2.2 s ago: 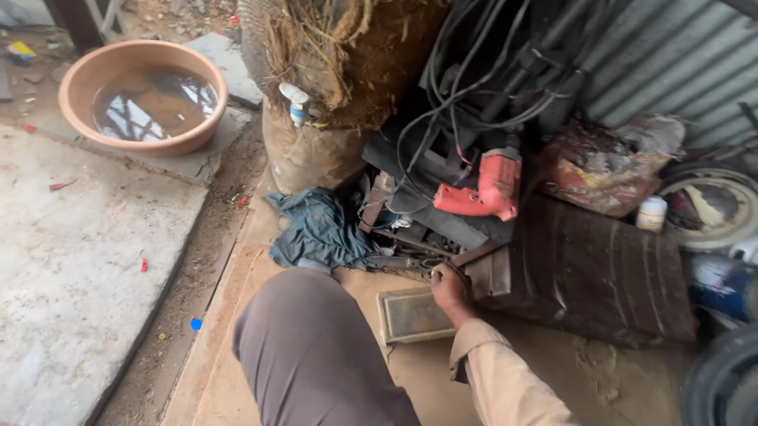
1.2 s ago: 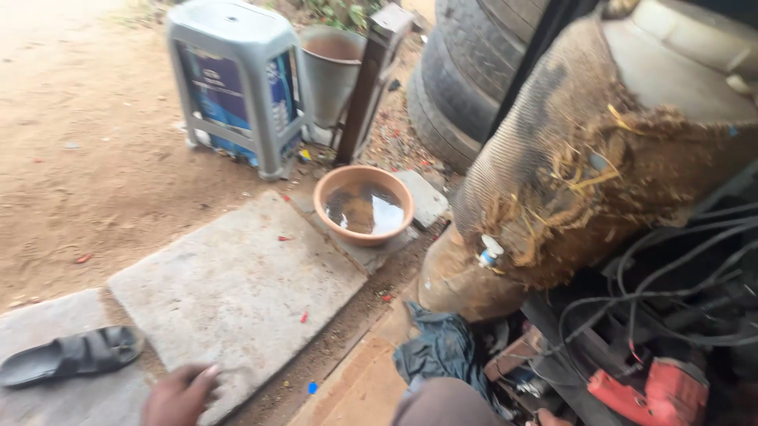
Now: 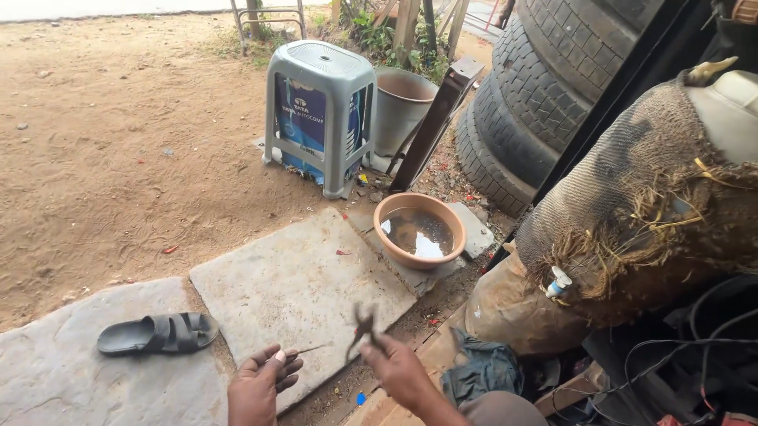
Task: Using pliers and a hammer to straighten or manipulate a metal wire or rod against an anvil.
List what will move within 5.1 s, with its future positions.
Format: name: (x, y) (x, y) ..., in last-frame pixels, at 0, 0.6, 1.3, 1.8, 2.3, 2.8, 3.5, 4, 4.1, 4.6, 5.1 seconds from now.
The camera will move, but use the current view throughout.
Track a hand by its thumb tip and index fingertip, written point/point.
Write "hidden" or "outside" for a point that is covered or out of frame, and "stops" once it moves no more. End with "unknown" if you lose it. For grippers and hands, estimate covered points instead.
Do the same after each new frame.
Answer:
thin bent metal wire: (306, 350) (334, 341) (338, 342) (334, 345) (335, 342) (337, 337) (342, 344) (347, 343) (347, 343) (352, 342) (355, 340)
dark steel combination pliers: (364, 330) (392, 346) (375, 357) (382, 353) (385, 366) (358, 378) (368, 367) (364, 376) stops
left hand: (278, 355)/(280, 351) (315, 347)/(313, 343) (327, 348)/(324, 343) (328, 351)/(325, 346) (313, 345)/(312, 342) (311, 345)/(311, 341) (328, 353)/(327, 350) (341, 359)/(347, 358) (341, 359)/(347, 358) (339, 357)/(345, 355) (339, 361)/(346, 363)
right hand: (367, 349)/(365, 357) (387, 368)/(375, 365) (373, 377)/(379, 370) (374, 374)/(381, 372) (380, 375)/(387, 384) (372, 389)/(354, 406) (373, 383)/(370, 405) (364, 396)/(368, 394) (365, 395)/(362, 403) (370, 391)/(355, 398) (366, 394)/(369, 390)

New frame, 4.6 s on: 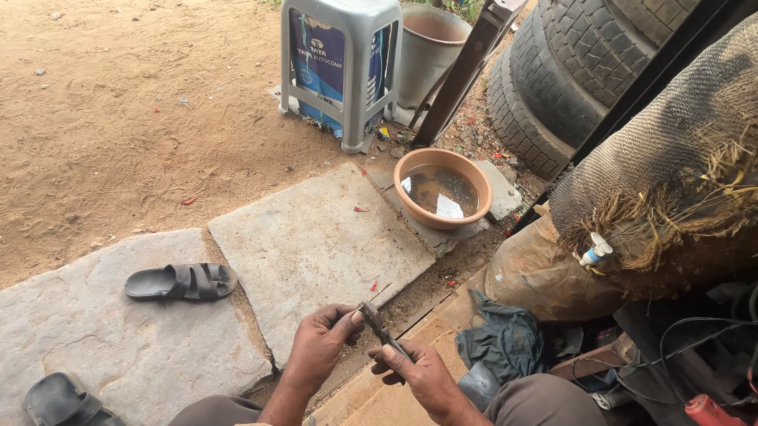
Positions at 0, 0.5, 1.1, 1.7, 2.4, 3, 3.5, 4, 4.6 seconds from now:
thin bent metal wire: (371, 301) (374, 299) (380, 299) (370, 299) (383, 304) (393, 308) (383, 308) (388, 310) (371, 308)
dark steel combination pliers: (383, 333) (386, 332) (388, 338) (390, 331) (383, 339) (398, 322) (388, 333) (395, 334) (372, 330)
left hand: (358, 315)/(364, 313) (358, 319)/(365, 321) (363, 327)/(368, 339) (369, 325)/(365, 343) (355, 320)/(359, 319) (366, 321)/(369, 326) (362, 320)/(368, 324) (367, 325)/(371, 343) (342, 311)/(348, 320)
right hand: (389, 349)/(373, 354) (385, 351)/(388, 348) (382, 359)/(382, 360) (390, 358)/(388, 353) (383, 361)/(378, 360) (394, 341)/(392, 337) (383, 353)/(386, 359) (386, 351)/(382, 352) (383, 345)/(376, 346)

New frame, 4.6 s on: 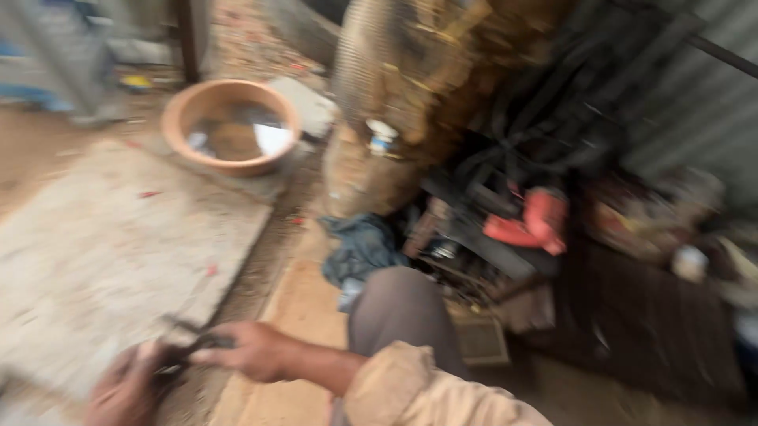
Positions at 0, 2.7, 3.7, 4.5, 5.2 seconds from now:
thin bent metal wire: (181, 324) (186, 335) (123, 352) (128, 348) (155, 341)
dark steel combination pliers: (195, 346) (189, 352) (135, 381) (138, 376) (162, 367)
dark rusty pliers: hidden hidden (214, 298) (176, 370) (187, 358)
left hand: (149, 346)/(170, 348) (205, 364)/(213, 367) (153, 380)/(160, 395) (154, 377)/(172, 379) (185, 383)/(196, 367)

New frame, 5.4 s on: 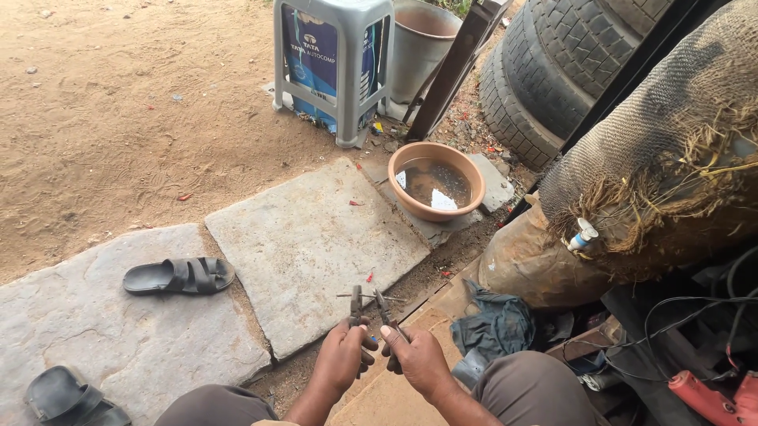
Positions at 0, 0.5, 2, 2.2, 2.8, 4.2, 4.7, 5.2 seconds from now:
thin bent metal wire: (368, 296) (372, 292) (374, 296) (374, 298) (375, 295) (376, 294) (401, 284) (368, 291)
dark steel combination pliers: (356, 316) (353, 315) (353, 318) (354, 319) (356, 317) (354, 317) (340, 321) (345, 313)
dark rusty pliers: (386, 319) (391, 315) (390, 316) (391, 315) (391, 318) (394, 319) (414, 309) (382, 350)
left hand: (360, 328)/(368, 324) (364, 321)/(367, 335) (378, 335)/(360, 348) (380, 335)/(363, 350) (379, 334)/(364, 343) (375, 331)/(365, 343) (352, 331)/(344, 344) (364, 327)/(355, 335)
right hand: (387, 328)/(388, 353) (392, 325)/(393, 348) (389, 326)/(386, 340) (387, 325)/(392, 329) (387, 330)/(387, 338) (389, 332)/(396, 341) (398, 323)/(405, 332) (393, 356)/(400, 344)

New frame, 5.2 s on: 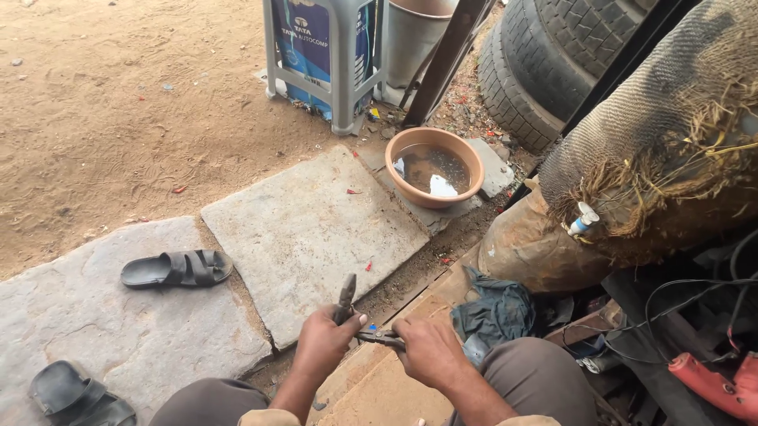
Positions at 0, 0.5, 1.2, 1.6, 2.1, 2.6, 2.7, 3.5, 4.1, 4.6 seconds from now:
thin bent metal wire: (367, 280) (332, 289) (352, 298) (353, 297) (355, 292) (370, 275) (371, 275) (365, 287) stops
dark steel combination pliers: (345, 303) (280, 297) (308, 305) (305, 305) (309, 303) (340, 306) (342, 305) (350, 310) (360, 312) (358, 312)
dark rusty pliers: (383, 340) (373, 340) (381, 321) (380, 320) (386, 318) (405, 303) (406, 303) (391, 313) (395, 311) (389, 315)
left hand: (364, 316)/(355, 324) (306, 283)/(313, 289) (331, 291)/(340, 299) (330, 292)/(339, 299) (326, 289)/(339, 296) (353, 303)/(360, 311) (356, 305)/(358, 323) (362, 314)/(359, 333) (372, 317)/(372, 332) (370, 316)/(380, 326)
right hand: (394, 345)/(400, 333) (373, 353)/(365, 351) (374, 333)/(365, 332) (374, 333)/(366, 330) (376, 328)/(378, 340) (392, 310)/(399, 323) (393, 310)/(399, 323) (381, 324)/(387, 337) (384, 322)/(387, 332) (381, 325)/(373, 326)

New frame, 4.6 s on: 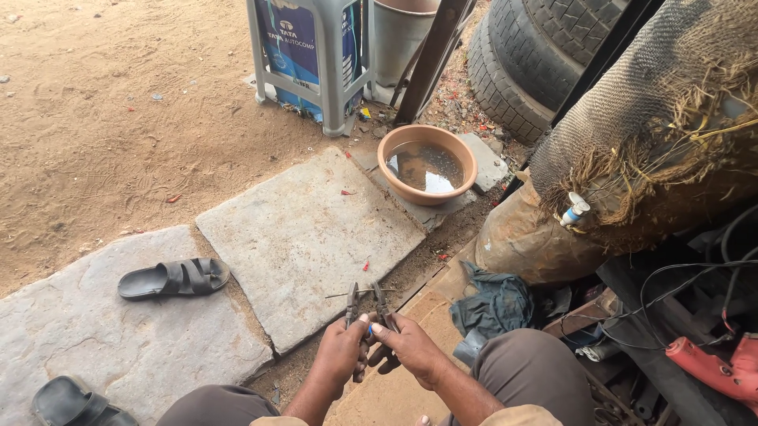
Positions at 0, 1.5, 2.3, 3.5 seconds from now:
thin bent metal wire: (361, 292) (360, 295) (357, 297) (344, 295)
dark steel combination pliers: (352, 312) (354, 314) (358, 313) (295, 302)
left hand: (364, 316)/(375, 325) (363, 319)/(362, 331) (362, 326)/(354, 333) (312, 293)/(315, 297)
right hand: (376, 324)/(369, 325) (371, 333)/(374, 335) (387, 334)/(389, 312) (377, 335)/(385, 339)

